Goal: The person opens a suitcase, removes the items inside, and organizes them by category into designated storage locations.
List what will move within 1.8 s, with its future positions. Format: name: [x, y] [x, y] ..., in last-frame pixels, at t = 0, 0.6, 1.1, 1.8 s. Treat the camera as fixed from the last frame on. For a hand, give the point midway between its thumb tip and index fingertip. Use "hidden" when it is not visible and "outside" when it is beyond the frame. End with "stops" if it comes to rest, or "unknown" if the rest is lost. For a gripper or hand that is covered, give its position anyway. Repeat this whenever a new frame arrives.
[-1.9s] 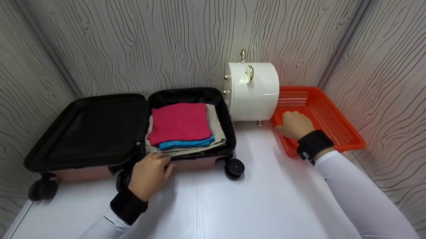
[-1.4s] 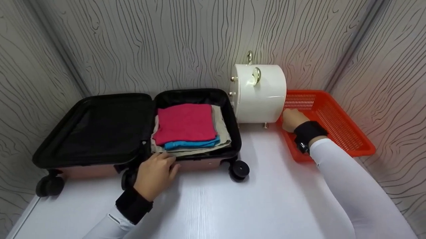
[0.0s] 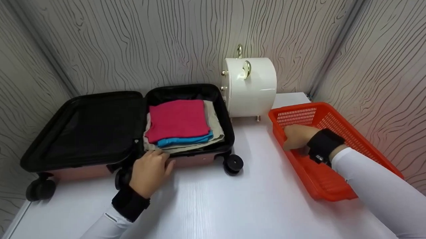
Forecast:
orange plastic basket: [326, 149] [293, 158] [281, 159] [281, 160]
left hand: [176, 166] [173, 163] [170, 161] [181, 153]
right hand: [290, 153] [259, 161] [241, 159] [240, 145]

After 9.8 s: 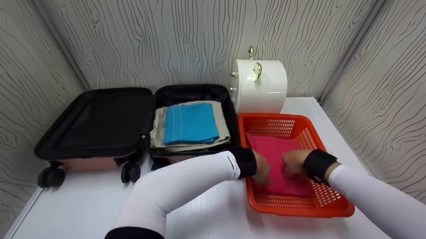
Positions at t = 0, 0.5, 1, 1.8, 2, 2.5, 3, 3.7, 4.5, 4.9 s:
folded pink cloth: [280, 165] [289, 191] stops
folded blue cloth: [191, 123] [191, 123] [191, 123] [191, 123] [191, 123] [191, 121] [193, 122] [202, 114] [259, 112] [278, 128]
left hand: [268, 184] [248, 126] [193, 107] [186, 128] [187, 134] unknown
right hand: [296, 176] [258, 141] [226, 105] [215, 119] [216, 119] [212, 127] [211, 134] [221, 120] [280, 118] [299, 137]

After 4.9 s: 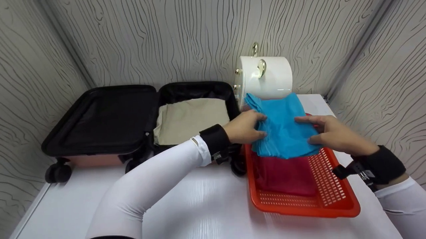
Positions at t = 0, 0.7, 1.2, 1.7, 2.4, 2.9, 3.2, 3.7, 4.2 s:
folded blue cloth: [282, 127] [283, 153] [283, 157] [282, 158] [277, 160] stops
left hand: [271, 131] [268, 162] [265, 165] [265, 153] [192, 121] [179, 122] [183, 126] [182, 137] [187, 137]
right hand: [304, 136] [306, 165] [305, 171] unknown

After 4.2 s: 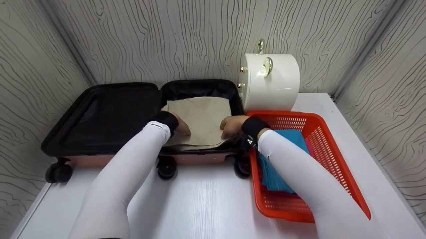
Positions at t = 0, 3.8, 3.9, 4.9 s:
left hand: [189, 137] [183, 130] [183, 130] [182, 106]
right hand: [226, 140] [220, 124] [219, 125] [225, 103]

